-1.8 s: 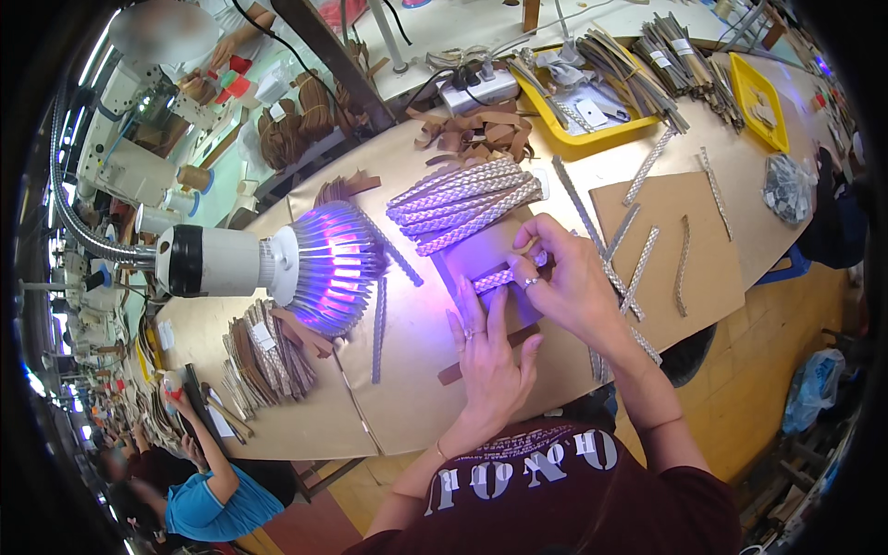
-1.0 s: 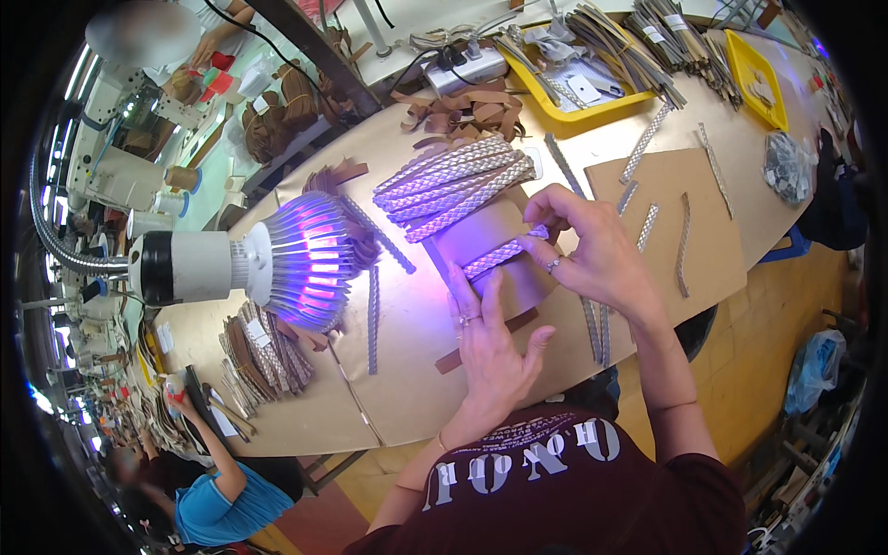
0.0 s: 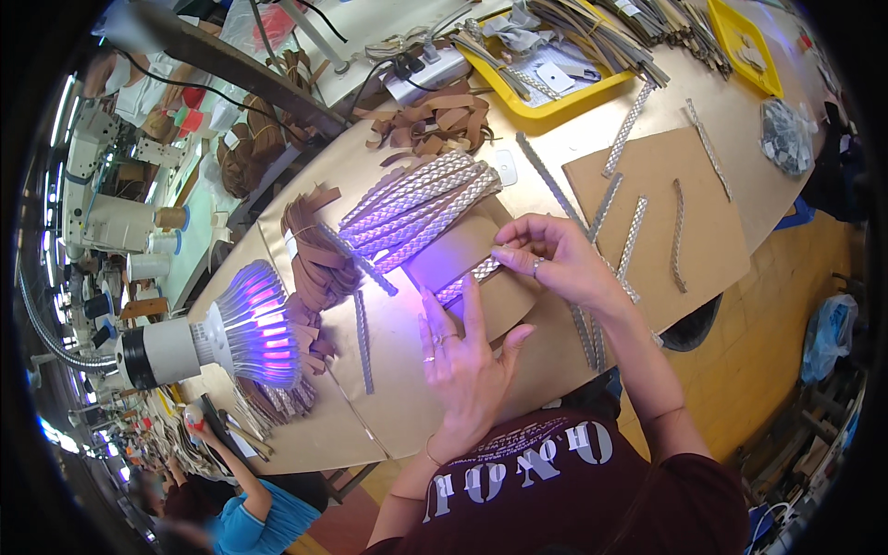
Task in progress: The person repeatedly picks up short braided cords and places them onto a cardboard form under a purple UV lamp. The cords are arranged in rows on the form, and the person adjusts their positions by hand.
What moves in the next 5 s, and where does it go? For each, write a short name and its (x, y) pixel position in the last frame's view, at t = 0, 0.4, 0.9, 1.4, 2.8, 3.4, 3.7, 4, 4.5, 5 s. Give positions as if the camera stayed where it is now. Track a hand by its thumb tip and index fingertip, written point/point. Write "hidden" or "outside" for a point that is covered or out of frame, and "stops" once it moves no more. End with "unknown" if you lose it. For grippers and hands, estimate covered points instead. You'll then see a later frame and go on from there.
silver braided cord: (468, 280) (470, 284) (473, 275) (477, 282) (429, 228) stops
brown leather strip: (437, 383) (437, 383) (437, 383) (437, 383) (469, 378) (479, 375) (479, 369) (487, 367) (491, 361) (492, 354)
left hand: (531, 324)/(466, 278) (530, 327)/(461, 284) (521, 322)/(464, 281) (526, 333)/(467, 272) (471, 377)/(462, 371) (440, 385)/(428, 366) (459, 387)/(448, 374) (477, 386)/(470, 371) (478, 384)/(471, 368) (477, 379)/(448, 356)
right hand: (498, 258)/(497, 244) (494, 265)/(495, 260) (500, 253)/(501, 260) (495, 268)/(504, 267) (484, 387)/(481, 371) (493, 375)/(496, 368) (494, 387)/(494, 374) (495, 385)/(493, 374) (497, 382)/(495, 374) (497, 376)/(492, 367)

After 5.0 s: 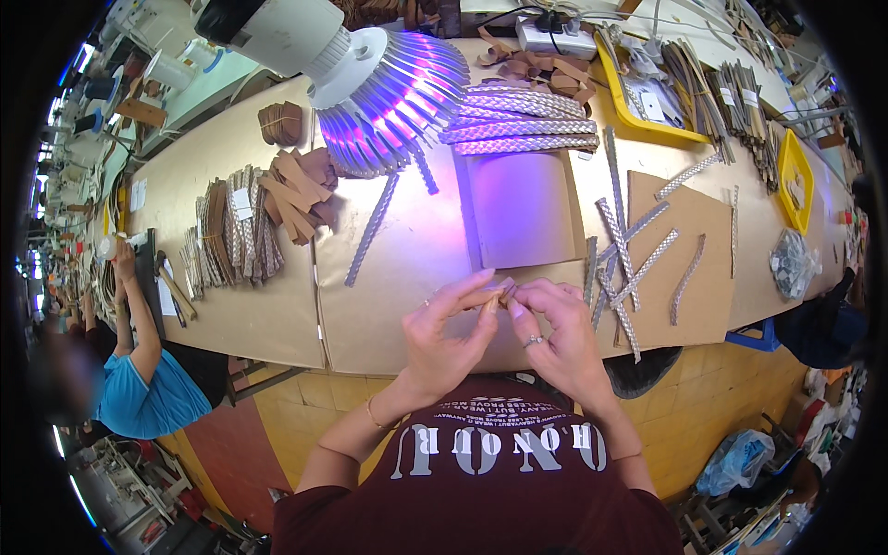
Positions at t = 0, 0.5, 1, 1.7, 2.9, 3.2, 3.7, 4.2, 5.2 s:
brown leather strip: (486, 294) (410, 266) (344, 265) (520, 188) stops
brown leather strip: hidden hidden hidden hidden hidden hidden (494, 313) (520, 304) (510, 319)
brown leather strip: (505, 293) (508, 301) (508, 311) (508, 311) (546, 310) (478, 323) (500, 311) (522, 303) (513, 319)
left hand: (493, 306)/(485, 266) (361, 253)/(353, 252) (334, 278)/(319, 287) (444, 200)/(437, 204) (433, 317)/(434, 304) (429, 310)/(439, 300) (444, 294)/(461, 272) (506, 315)/(521, 286) (498, 320)/(513, 310)
right hand: (515, 310)/(511, 301) (559, 322)/(555, 321) (561, 320)/(585, 276) (578, 180)/(582, 162) (466, 324)/(468, 309) (478, 330)/(490, 316) (593, 338)/(570, 313) (531, 310)/(543, 298) (527, 319)/(528, 307)

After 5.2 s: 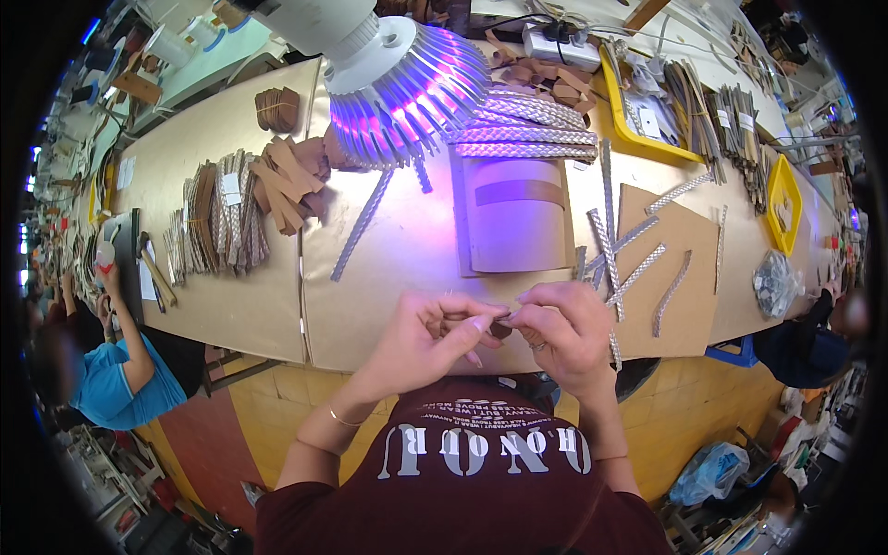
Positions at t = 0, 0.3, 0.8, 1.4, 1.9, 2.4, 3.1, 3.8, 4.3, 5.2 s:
silver braided cord: (635, 273) (635, 273) (635, 273) hidden hidden hidden (646, 266) (643, 269) (577, 262) (481, 195)
brown leather strip: (501, 323) (494, 325) (604, 387) (519, 257) (524, 221) stops
brown leather strip: (501, 323) (492, 328) (437, 318) (444, 325) stops
left hand: (489, 323)/(503, 314) (478, 309)/(483, 317) (393, 281)/(387, 266) (489, 252)/(495, 252) (489, 225)/(493, 233) (417, 265)/(409, 246) (428, 292)/(429, 276) (504, 309)/(514, 303) (519, 244)/(526, 214) (425, 169)/(427, 150)
right hand: (516, 324)/(519, 312) (508, 328)/(513, 322) (663, 316)/(656, 292) (561, 259)/(574, 201) (572, 206)/(588, 184) (598, 237)/(606, 230) (608, 279)/(614, 276) (645, 266)/(644, 251) (590, 249)/(554, 270) (511, 226)/(484, 220)

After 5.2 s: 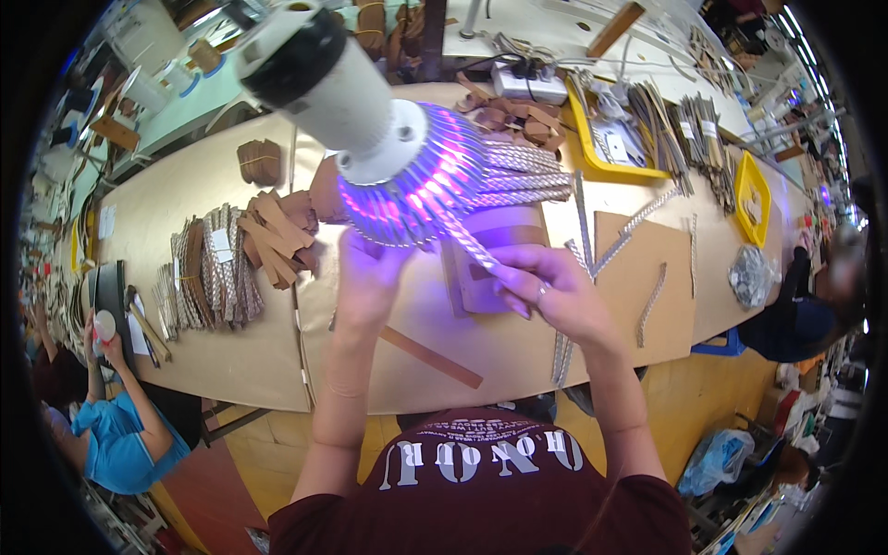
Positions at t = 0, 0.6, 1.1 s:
silver braided cord: (469, 243) (472, 255) (556, 236)
left hand: (415, 223)/(415, 204) (446, 235)/(452, 216) (488, 272)/(504, 269)
right hand: (500, 272)/(475, 267) (502, 240)/(494, 215) (600, 207)/(649, 185)

